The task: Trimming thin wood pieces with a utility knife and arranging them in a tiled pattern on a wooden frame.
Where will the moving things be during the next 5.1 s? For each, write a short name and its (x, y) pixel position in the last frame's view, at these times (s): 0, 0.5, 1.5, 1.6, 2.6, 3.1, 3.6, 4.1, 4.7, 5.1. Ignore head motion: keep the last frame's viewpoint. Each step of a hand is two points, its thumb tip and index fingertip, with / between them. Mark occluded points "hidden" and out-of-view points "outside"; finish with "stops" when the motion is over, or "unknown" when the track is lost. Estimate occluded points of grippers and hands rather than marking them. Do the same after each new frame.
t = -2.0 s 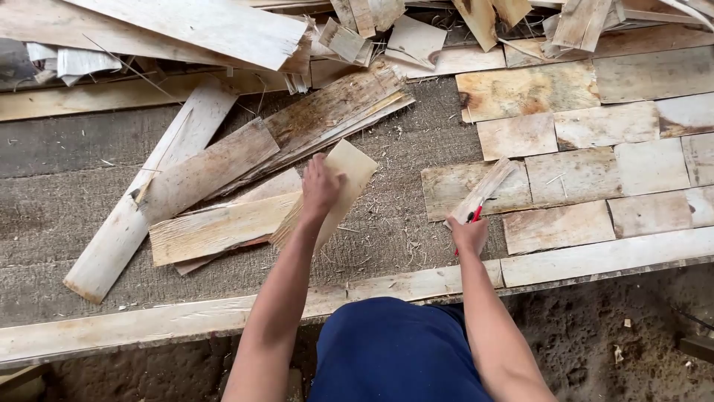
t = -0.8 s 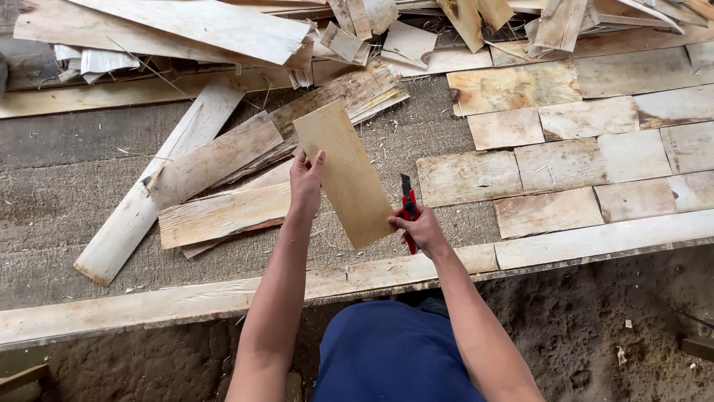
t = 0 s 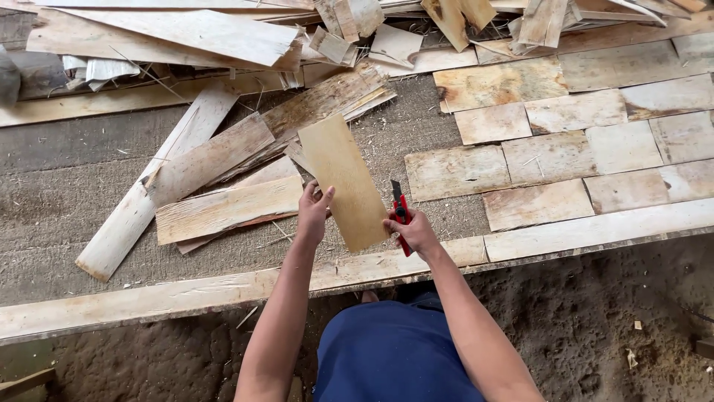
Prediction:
red utility knife: (402, 217) (451, 214) (371, 190) (362, 184) (468, 189) (439, 189) (380, 187) (371, 189) (384, 213) (376, 192)
pale rectangular veneer piece: (344, 183) (373, 184) (293, 240) (287, 242) (328, 210) (322, 217) stops
narrow wood strip: (301, 159) (301, 159) (301, 159) (320, 166) (457, 150) stops
left hand: (331, 188)/(325, 177) (348, 193)/(340, 188) (267, 269)/(251, 285) (261, 271)/(244, 287) (302, 233)/(286, 244) (303, 242)/(290, 254) (358, 210)/(348, 186) stops
right hand: (381, 222)/(387, 217) (434, 207)/(436, 208) (361, 201)/(364, 200) (351, 198)/(360, 195) (454, 181)/(461, 185) (426, 184)/(425, 191) (374, 200)/(382, 203) (366, 200)/(377, 200) (378, 224)/(389, 228) (370, 201)/(380, 204)

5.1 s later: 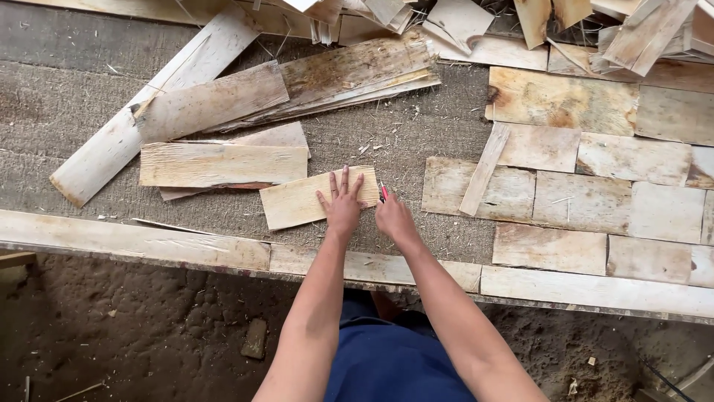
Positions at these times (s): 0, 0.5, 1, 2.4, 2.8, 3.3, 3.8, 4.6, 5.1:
red utility knife: (385, 195) (384, 209) (386, 202) (428, 230) (448, 235) (465, 230) (484, 209) (478, 210) (391, 143)
pale rectangular veneer piece: (318, 198) (319, 198) (320, 197) (354, 214) (377, 219) (387, 234) (360, 232) (345, 218) (343, 215)
narrow wood strip: (484, 170) (484, 170) (484, 170) (484, 170) (484, 170) (484, 170) (484, 171) (497, 165) (356, 84)
left hand: (364, 205)/(362, 176) (365, 206)/(362, 176) (365, 205)/(362, 176) (387, 246)/(392, 197) (382, 258)/(385, 201) (380, 260)/(397, 213) (363, 260)/(365, 209) (346, 247)/(353, 200) (346, 245)/(349, 197)
right hand: (376, 205)/(386, 208) (377, 220)/(385, 221) (376, 212)/(387, 216) (406, 228)/(414, 224) (430, 234)/(435, 229) (442, 227)/(449, 223) (459, 215)/(476, 216) (467, 203)/(471, 208) (371, 141)/(379, 141)

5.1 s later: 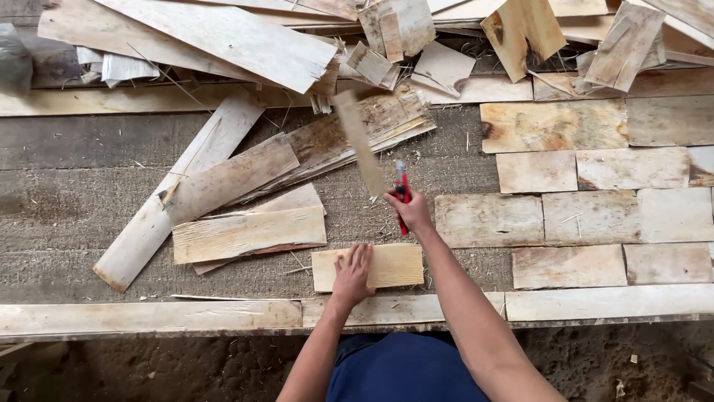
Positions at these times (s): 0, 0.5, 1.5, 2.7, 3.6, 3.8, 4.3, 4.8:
red utility knife: (403, 198) (465, 254) (531, 277) (551, 270) (496, 267) (484, 262) (551, 210) (532, 271)
pale rectangular veneer piece: (367, 267) (397, 276) (441, 272) (467, 271) (459, 280) (458, 283) (452, 275) (456, 275)
narrow wood strip: (360, 144) (324, 154) stops
thin wood splinter: hidden hidden hidden (463, 252) (461, 267) (460, 268) (477, 214) (495, 158)
left hand: (373, 295)/(370, 249) (398, 304)/(399, 258) (383, 267)/(379, 255) (404, 262)/(408, 259) (405, 266)/(403, 258) (409, 265)/(409, 257) (393, 264)/(391, 256) (397, 266)/(395, 258)
right hand: (384, 199)/(391, 197) (442, 259)/(455, 260) (507, 277)/(516, 276) (536, 268)/(534, 266) (485, 293)/(490, 266) (477, 288)/(481, 259) (520, 215)/(528, 215) (515, 275)/(514, 268)

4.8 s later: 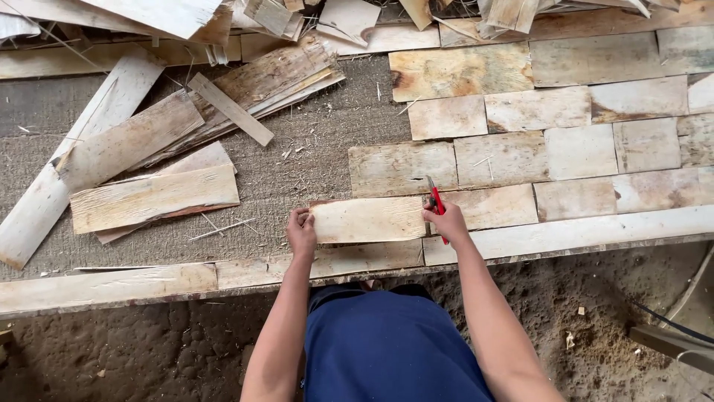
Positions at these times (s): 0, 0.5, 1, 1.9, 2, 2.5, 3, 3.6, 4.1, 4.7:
red utility knife: (437, 208) (444, 209) (445, 210) (444, 209) (443, 207) (420, 198) (339, 185) (320, 192) (332, 213) (321, 191)
pale rectangular veneer piece: (367, 220) (373, 221) (373, 221) (373, 221) (371, 220) (302, 206) (275, 218) stops
left hand: (311, 217)/(308, 209) (324, 225)/(317, 212) (322, 225)/(316, 214) (322, 225)/(316, 217) (321, 222)/(316, 217) (245, 223)/(239, 219) (270, 215)/(267, 203) (318, 216)/(314, 191) stops
right hand: (421, 214)/(422, 208) (429, 217)/(431, 211) (428, 217)/(432, 211) (429, 217)/(431, 209) (428, 217)/(431, 210) (403, 204)/(407, 201) (332, 199)/(339, 196) (319, 206)/(328, 205) (329, 225)/(342, 225) (316, 205)/(330, 203)

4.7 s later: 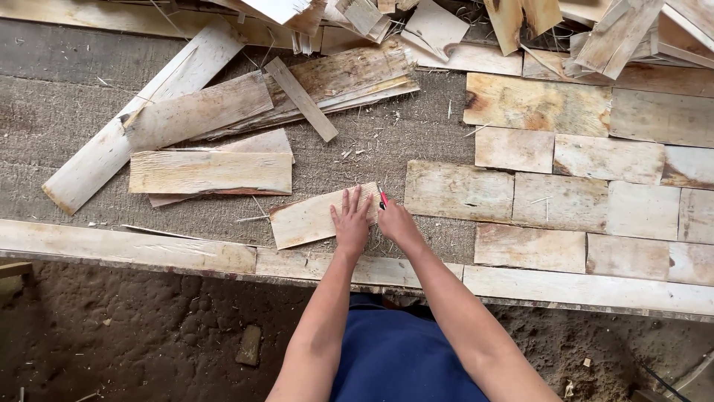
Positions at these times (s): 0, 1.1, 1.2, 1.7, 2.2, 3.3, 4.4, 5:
red utility knife: (383, 200) (383, 202) (385, 204) (398, 234) (423, 235) (484, 240) (498, 253) (497, 247)
pale rectangular veneer piece: (325, 216) (325, 216) (325, 215) (328, 216) (348, 225) (413, 239) (423, 243) (423, 242)
left hand: (371, 221)/(372, 197) (371, 221)/(372, 196) (371, 220)/(372, 195) (375, 223)/(373, 196) (392, 248)/(390, 201) (365, 247)/(353, 230) (372, 247)/(366, 225) (374, 246)/(366, 227)
right hand: (377, 213)/(387, 213) (378, 215)/(387, 216) (377, 217)/(386, 218) (392, 243)/(398, 254) (403, 235)/(410, 234) (473, 253)/(474, 248) (484, 263)/(486, 257) (483, 259)/(485, 252)

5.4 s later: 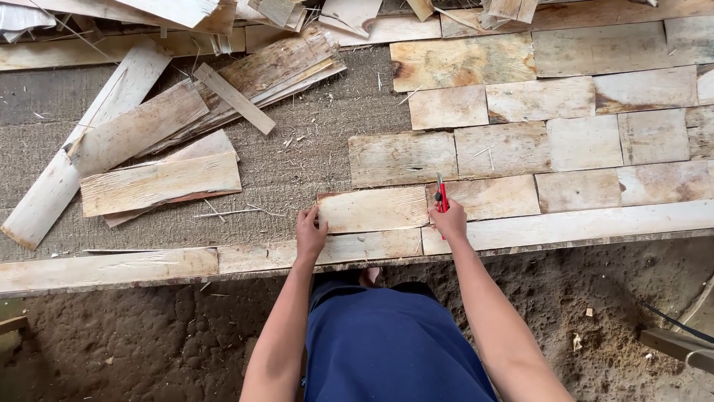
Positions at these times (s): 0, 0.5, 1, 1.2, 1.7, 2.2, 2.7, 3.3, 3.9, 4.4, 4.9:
red utility knife: (442, 200) (441, 197) (441, 197) (442, 198) (414, 225) (383, 228) (403, 234) (378, 233) (340, 256) (274, 209) (231, 180)
left hand: (327, 224)/(318, 207) (327, 225)/(317, 207) (326, 225)/(316, 207) (326, 225)/(316, 207) (288, 255)/(296, 247) (268, 275)/(277, 268) (284, 259)/(291, 255) (280, 303)/(291, 298) (277, 274)/(286, 266) (196, 254)/(204, 248) (133, 224)/(134, 203)
right hand: (431, 213)/(432, 207) (429, 212)/(431, 205) (430, 212)/(432, 205) (431, 214)/(433, 206) (399, 225)/(403, 229) (370, 230)/(372, 233) (390, 233)/(390, 235) (375, 245)/(383, 248) (330, 261)/(337, 264) (258, 218)/(271, 216) (213, 187)/(228, 182)

